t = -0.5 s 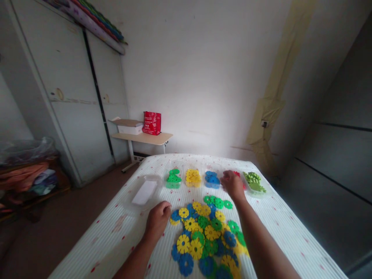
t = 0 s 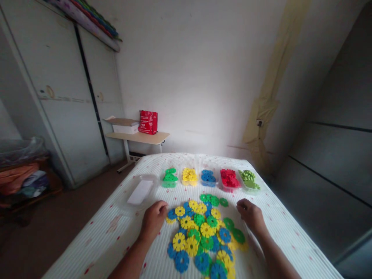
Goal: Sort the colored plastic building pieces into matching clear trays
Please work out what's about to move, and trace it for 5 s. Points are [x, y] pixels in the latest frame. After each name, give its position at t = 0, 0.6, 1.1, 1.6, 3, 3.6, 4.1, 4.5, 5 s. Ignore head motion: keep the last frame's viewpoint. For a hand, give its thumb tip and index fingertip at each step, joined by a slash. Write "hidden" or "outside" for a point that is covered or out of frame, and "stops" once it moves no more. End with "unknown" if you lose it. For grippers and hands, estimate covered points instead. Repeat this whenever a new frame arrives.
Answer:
green snowflake disc: [199, 219] [199, 219] [199, 219] [199, 219] [201, 221] [171, 180] hidden hidden hidden
left hand: [165, 206]/[168, 208] [166, 208]/[169, 207] [166, 209]/[170, 208] [166, 209]/[170, 208] [197, 222]/[197, 221] [171, 180]/[172, 176] [165, 208]/[168, 209] stops
right hand: [239, 206]/[237, 208] [237, 209]/[234, 210] [237, 209]/[234, 210] [237, 209]/[234, 210] [237, 209]/[234, 210] [237, 209]/[235, 211] [234, 208]/[231, 211] [215, 212]/[219, 213] [223, 215]/[223, 214]

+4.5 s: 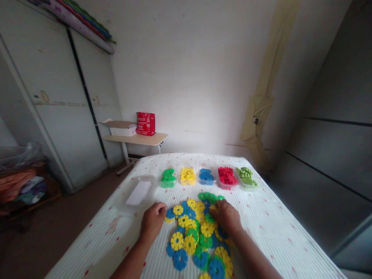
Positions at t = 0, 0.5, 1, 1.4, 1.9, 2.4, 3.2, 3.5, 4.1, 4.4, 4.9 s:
bunch of yellow snowflake discs: [213, 209] [218, 211] [222, 221] [222, 223] [222, 224] [219, 214] [187, 174] hidden hidden hidden hidden
bunch of blue snowflake discs: [185, 206] [185, 206] [185, 206] [185, 206] [185, 206] [185, 206] [185, 206] [185, 206] [186, 201] [190, 208] [192, 214]
left hand: [164, 208]/[167, 209] [164, 208]/[167, 209] [164, 208]/[167, 210] [165, 208]/[167, 209] [165, 208]/[167, 209] [164, 207]/[167, 209] [166, 208]/[169, 208] [171, 207]/[173, 206] [182, 201]/[182, 202] [185, 207]/[188, 206] [187, 216]/[193, 212]
right hand: [213, 209]/[217, 210] [221, 212]/[221, 211] [225, 225]/[220, 221] [225, 230]/[220, 223] [224, 234]/[218, 225] [218, 222]/[216, 217] [227, 194]/[226, 196] [246, 202]/[244, 203] [243, 204]/[241, 204] stops

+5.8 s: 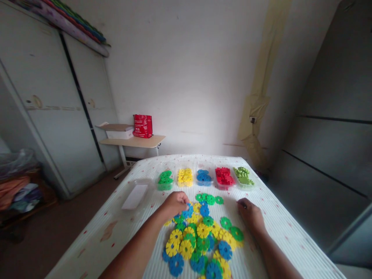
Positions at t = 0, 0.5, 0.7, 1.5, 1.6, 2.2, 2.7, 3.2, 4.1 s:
bunch of blue snowflake discs: [188, 210] [199, 178] [204, 174] hidden hidden hidden hidden hidden hidden
bunch of yellow snowflake discs: hidden hidden hidden [216, 229] [216, 229] [215, 225] [214, 219] [203, 230] [205, 234]
left hand: [187, 209]/[188, 206] [199, 178]/[198, 174] [187, 188]/[189, 186] [157, 215]/[159, 215] stops
right hand: [241, 205]/[237, 205] [240, 205]/[237, 206] [240, 205]/[237, 206] [230, 210]/[226, 211] [228, 210]/[223, 211] [215, 230]/[214, 224] [215, 220]/[212, 219] [207, 234]/[201, 229] [207, 236]/[206, 232]

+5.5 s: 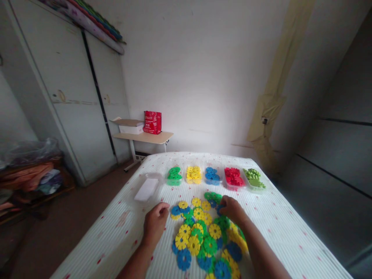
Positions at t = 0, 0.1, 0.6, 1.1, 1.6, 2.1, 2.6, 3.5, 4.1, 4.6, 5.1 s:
bunch of blue snowflake discs: [219, 207] [218, 205] [211, 204] [217, 201] [212, 174] hidden hidden hidden hidden hidden hidden
bunch of green snowflake discs: hidden hidden [206, 193] [206, 193] [206, 193] [206, 193] [207, 194] [221, 198] [221, 196] [220, 198] [175, 171]
left hand: [166, 208]/[170, 208] [166, 209]/[170, 208] [166, 209]/[170, 208] [167, 208]/[170, 209] [167, 209]/[171, 207] [169, 210]/[173, 207] [202, 194]/[205, 192] [219, 200]/[223, 196] [218, 199]/[221, 196] [217, 200]/[220, 195] unknown
right hand: [224, 210]/[220, 207] [224, 207]/[220, 204] [214, 205]/[209, 201] [217, 202]/[213, 199] [235, 188]/[231, 189] [251, 206]/[248, 207] stops

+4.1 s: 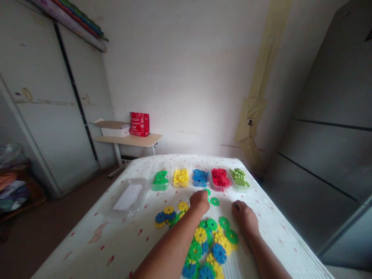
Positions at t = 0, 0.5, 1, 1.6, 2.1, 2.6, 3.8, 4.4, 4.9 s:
bunch of green snowflake discs: [208, 198] [207, 201] [160, 176] [160, 176] hidden hidden hidden hidden hidden
bunch of yellow snowflake discs: hidden hidden [190, 213] [190, 213] [188, 211] hidden [178, 175] hidden hidden
right hand: [235, 207]/[233, 208] [235, 207]/[233, 208] [235, 207]/[233, 208] [207, 204]/[204, 203] [190, 216]/[191, 210] unknown

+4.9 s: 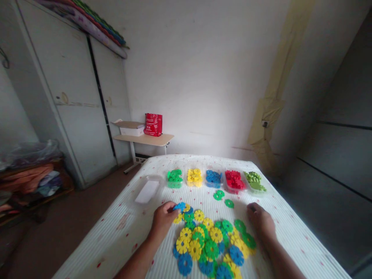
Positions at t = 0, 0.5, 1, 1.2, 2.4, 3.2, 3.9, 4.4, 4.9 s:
blue snowflake discs: [179, 206] [213, 174] [215, 175] hidden hidden hidden hidden hidden hidden
left hand: [179, 210]/[178, 212] [211, 172]/[209, 172] [180, 205]/[181, 204] [171, 213]/[171, 213] [170, 212]/[171, 211] [171, 213]/[172, 212] [170, 215]/[173, 214] [169, 214]/[171, 212] [168, 213]/[170, 212]
right hand: [250, 209]/[248, 210] [251, 208]/[247, 209] [250, 210]/[247, 210] [250, 210]/[247, 210] [250, 210]/[247, 210] [249, 211]/[247, 210] [246, 210]/[244, 210] [227, 200]/[224, 200] [205, 211]/[201, 207]

